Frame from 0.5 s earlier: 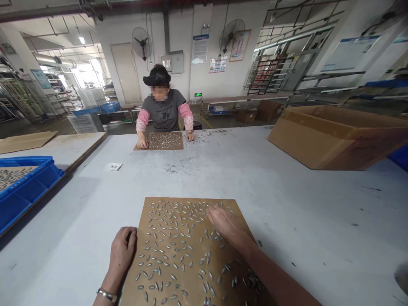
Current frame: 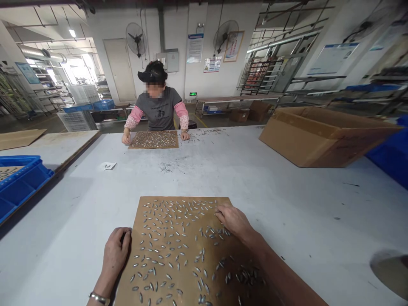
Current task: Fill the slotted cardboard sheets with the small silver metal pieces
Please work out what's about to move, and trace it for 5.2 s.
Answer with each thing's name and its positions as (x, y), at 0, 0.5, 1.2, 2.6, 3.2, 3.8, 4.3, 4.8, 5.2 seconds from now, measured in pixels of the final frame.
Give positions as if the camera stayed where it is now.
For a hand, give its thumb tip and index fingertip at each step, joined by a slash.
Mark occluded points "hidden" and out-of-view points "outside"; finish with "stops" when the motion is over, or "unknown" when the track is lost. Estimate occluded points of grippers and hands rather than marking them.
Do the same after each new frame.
right hand: (219, 212)/(219, 216) (206, 212)/(206, 216) (224, 213)/(223, 219) (220, 214)/(217, 217) (218, 213)/(216, 217) (215, 211)/(214, 216) (227, 208)/(224, 214) (227, 217)/(225, 222) (225, 214)/(222, 218)

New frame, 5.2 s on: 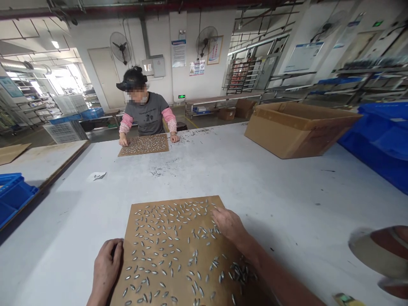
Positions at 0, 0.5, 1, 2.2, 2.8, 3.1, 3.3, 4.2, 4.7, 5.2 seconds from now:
right hand: (217, 215)/(214, 218) (224, 217)/(224, 223) (224, 211)/(224, 217) (222, 215)/(222, 219) (212, 212)/(213, 219) (219, 220)/(218, 226) (217, 220)/(216, 226) (207, 223)/(208, 230) stops

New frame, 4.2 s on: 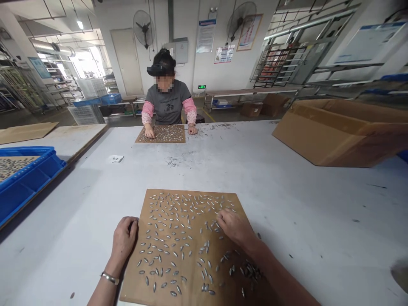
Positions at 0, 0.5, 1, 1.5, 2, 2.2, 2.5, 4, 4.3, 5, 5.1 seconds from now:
right hand: (219, 215)/(220, 222) (216, 216)/(217, 222) (219, 216)/(218, 221) (209, 213)/(209, 219) (205, 215)/(205, 222) (209, 217)/(210, 224) (208, 220)/(209, 227) (210, 226)/(212, 233) (206, 226)/(205, 230) (197, 216)/(193, 219) (208, 217)/(204, 220)

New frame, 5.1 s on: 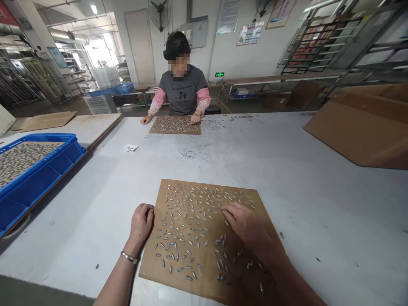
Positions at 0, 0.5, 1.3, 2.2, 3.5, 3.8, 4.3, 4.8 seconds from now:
left hand: (151, 209)/(155, 210) (151, 208)/(154, 209) (151, 208)/(154, 210) (151, 207)/(153, 209) (202, 255)/(207, 261) (204, 251)/(208, 259) (214, 269)/(216, 271) (211, 260)/(212, 263)
right hand: (224, 210)/(219, 212) (228, 219)/(229, 226) (223, 227)/(221, 232) (219, 228)/(219, 236) (230, 224)/(228, 230) (228, 231)/(228, 238) (234, 226)/(232, 234) (226, 246)/(226, 253)

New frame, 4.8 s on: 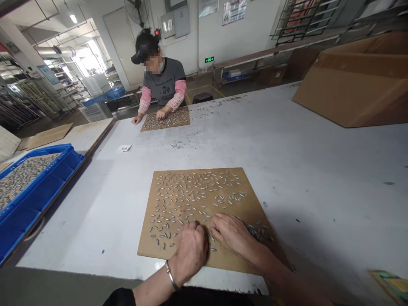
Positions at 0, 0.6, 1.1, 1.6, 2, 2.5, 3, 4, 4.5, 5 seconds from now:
left hand: (200, 235)/(203, 238) (193, 214)/(195, 216) (194, 213)/(198, 219) (213, 194)/(213, 196) (208, 194)/(208, 195) (207, 198)/(209, 201) (195, 191)/(198, 194) (201, 193)/(205, 196) (201, 191)/(204, 194) (208, 206)/(213, 210)
right hand: (215, 222)/(215, 229) (213, 211)/(213, 219) (227, 205)/(225, 211) (226, 197)/(225, 203) (222, 194)/(221, 198) (218, 193)/(217, 197) (215, 196)/(214, 201) (229, 192)/(228, 197) (226, 189)/(222, 192) (229, 197)/(222, 198)

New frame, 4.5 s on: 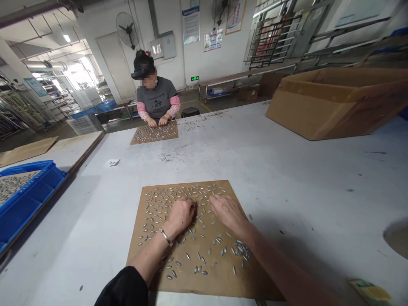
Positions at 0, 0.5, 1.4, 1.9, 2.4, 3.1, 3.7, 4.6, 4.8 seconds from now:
left hand: (191, 208)/(194, 211) (198, 224)/(203, 227) (196, 240)/(201, 246) (188, 255)/(194, 260) (192, 266)/(195, 272) (188, 248)/(190, 257) (184, 275)/(189, 274) (176, 251)/(180, 263) (176, 255)/(181, 262)
right hand: (215, 204)/(212, 207) (218, 213)/(212, 214) (220, 225)/(218, 229) (216, 232)/(217, 239) (209, 238)/(208, 249) (210, 244)/(209, 257) (213, 258)/(207, 258) (215, 271)/(206, 264) (233, 265)/(224, 257)

